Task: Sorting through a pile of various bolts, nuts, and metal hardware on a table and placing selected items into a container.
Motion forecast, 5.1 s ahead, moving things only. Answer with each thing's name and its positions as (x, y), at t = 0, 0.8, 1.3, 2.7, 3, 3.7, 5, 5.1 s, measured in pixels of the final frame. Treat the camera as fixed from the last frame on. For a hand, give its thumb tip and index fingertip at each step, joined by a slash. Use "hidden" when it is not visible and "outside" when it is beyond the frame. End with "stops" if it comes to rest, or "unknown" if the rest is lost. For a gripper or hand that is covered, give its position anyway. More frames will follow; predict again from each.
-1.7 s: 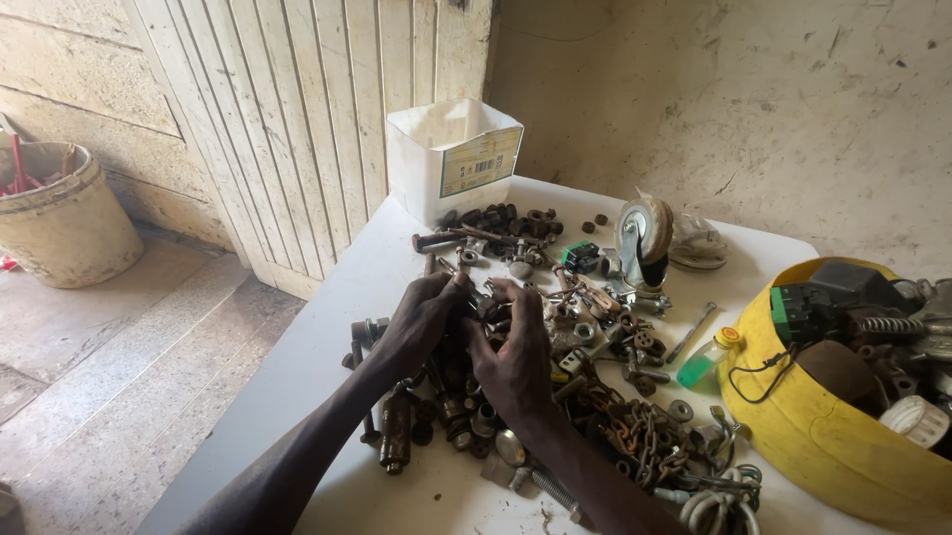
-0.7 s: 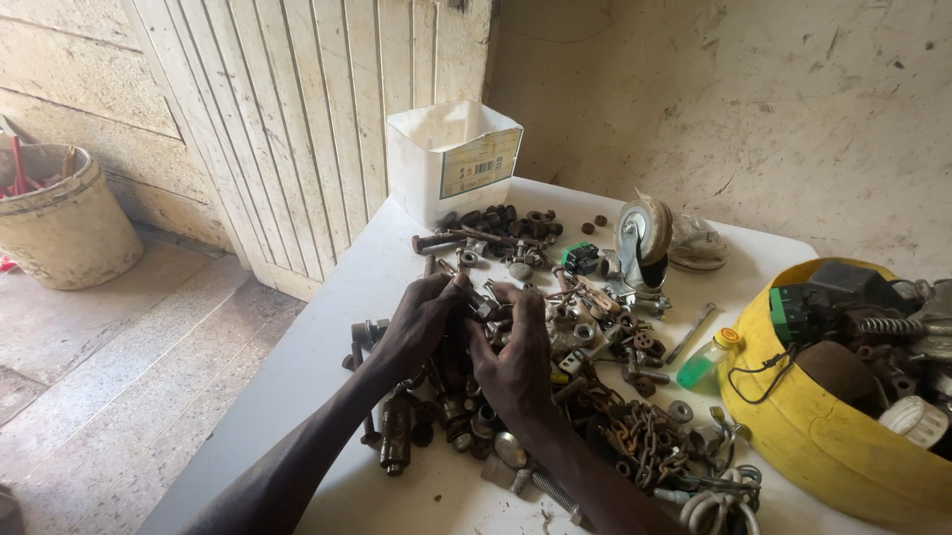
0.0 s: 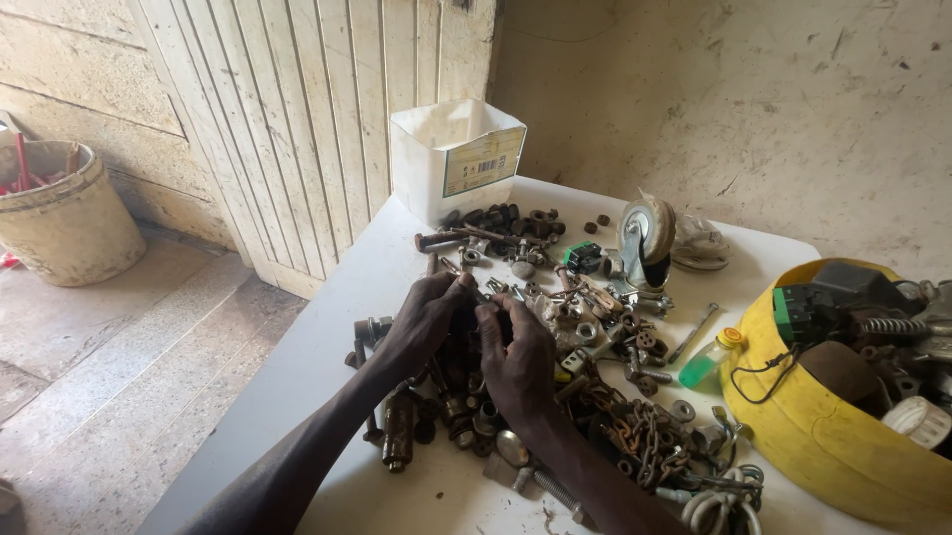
right hand: (483, 308)/(491, 298) (473, 312)/(501, 285) (472, 314)/(504, 278) (486, 324)/(488, 295) stops

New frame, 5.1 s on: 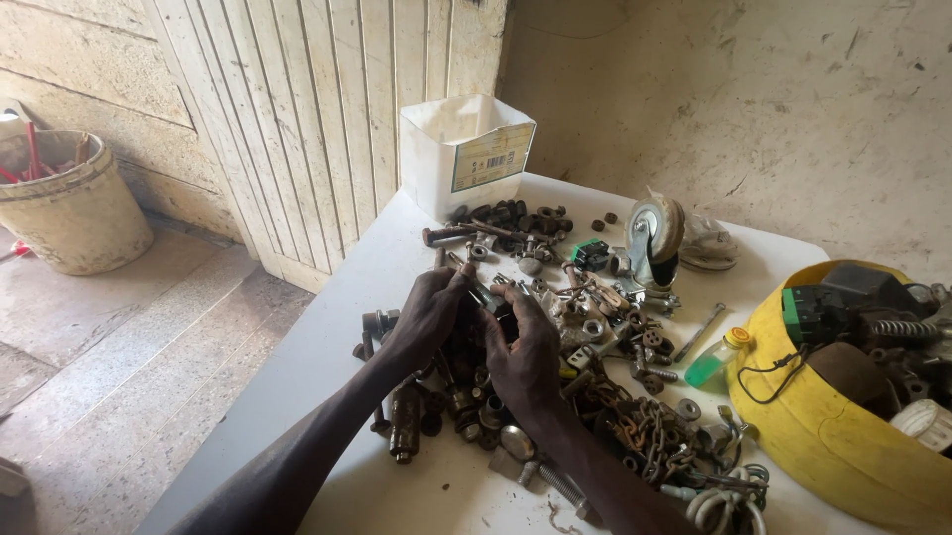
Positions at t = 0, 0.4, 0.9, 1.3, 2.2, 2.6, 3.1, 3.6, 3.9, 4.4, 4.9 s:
large silver bolt: (478, 293) (466, 279) (436, 263) (431, 280) (470, 302) (485, 309) (494, 317) stops
left hand: (473, 265)/(479, 301) (456, 258)/(471, 294) (430, 261)/(454, 272) (413, 279)/(435, 298) (451, 299)/(455, 295) (478, 328)/(484, 294) (493, 339)/(491, 313) stops
right hand: (482, 309)/(493, 287) (487, 305)/(502, 288) (486, 304)/(485, 299) (518, 297)/(511, 276) (498, 299)/(498, 268) (509, 312)/(503, 287) (511, 292)/(503, 313) (518, 280)/(534, 350) (508, 302)/(509, 313) (510, 314)/(502, 290) (500, 305)/(511, 320)

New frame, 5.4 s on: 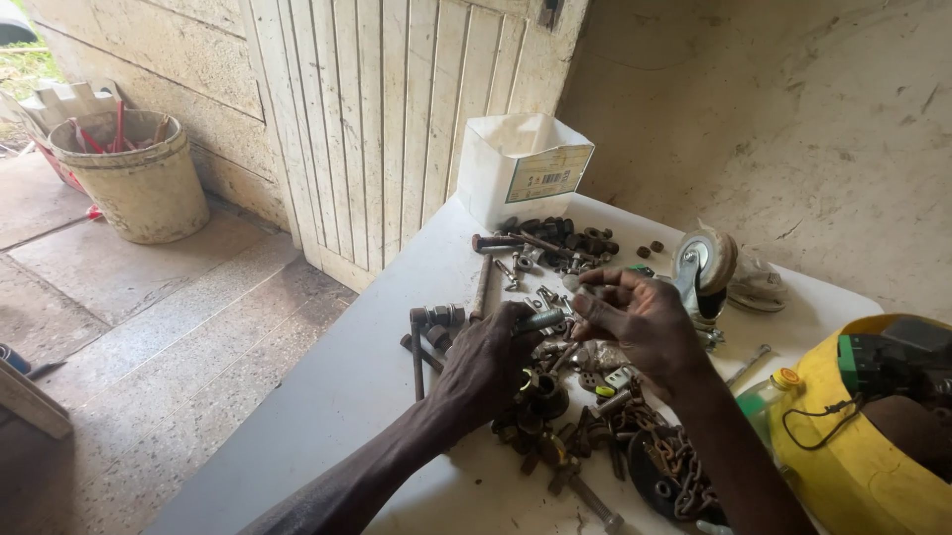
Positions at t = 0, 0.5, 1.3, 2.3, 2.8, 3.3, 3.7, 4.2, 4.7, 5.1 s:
steel hex nut: (582, 300) (573, 320) (567, 316) (570, 316) (560, 314) (558, 311) (557, 309) (555, 311) stops
right hand: (574, 297)/(581, 283) (557, 337)/(559, 302) (554, 307)/(549, 304) (569, 284)/(573, 364) (549, 328)/(556, 298) (568, 319)/(566, 285) (563, 312)/(566, 294) (557, 323)/(557, 292) (554, 300)/(572, 346) (559, 300)/(570, 339)

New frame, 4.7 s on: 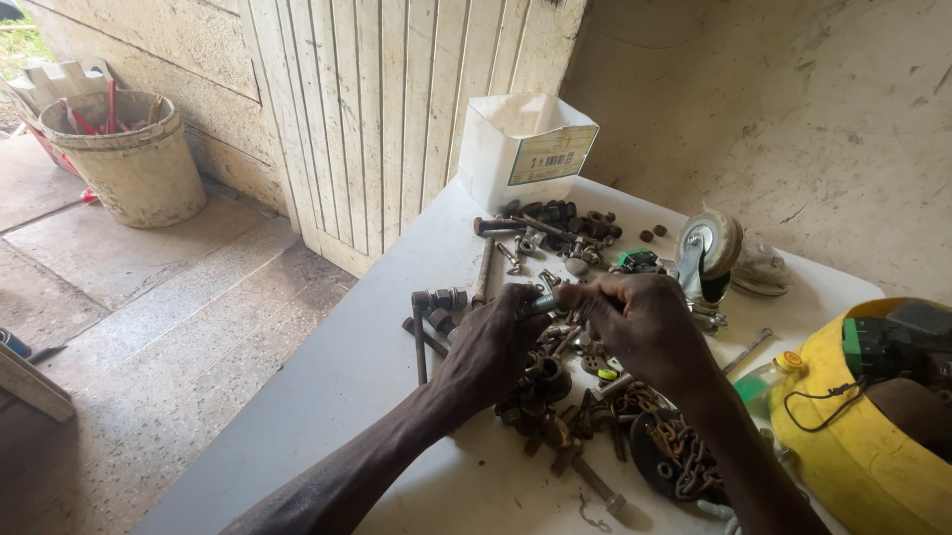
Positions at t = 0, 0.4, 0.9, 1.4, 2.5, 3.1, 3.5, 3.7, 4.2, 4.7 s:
left hand: (546, 322)/(540, 300) (546, 322)/(540, 301) (546, 322)/(540, 299) (547, 322)/(540, 297) (551, 325)/(544, 300) (550, 322)/(543, 299) (549, 324)/(542, 299) (548, 324)/(540, 297) (545, 324)/(549, 299) (484, 280)/(480, 255)
right hand: (562, 283)/(579, 330) (567, 283)/(577, 323) (569, 282)/(567, 288) (561, 316)/(560, 255) (589, 265)/(588, 256) (559, 313)/(553, 263) (554, 315)/(553, 277) (557, 296)/(559, 277) (540, 307)/(540, 295) (583, 221)/(586, 224)

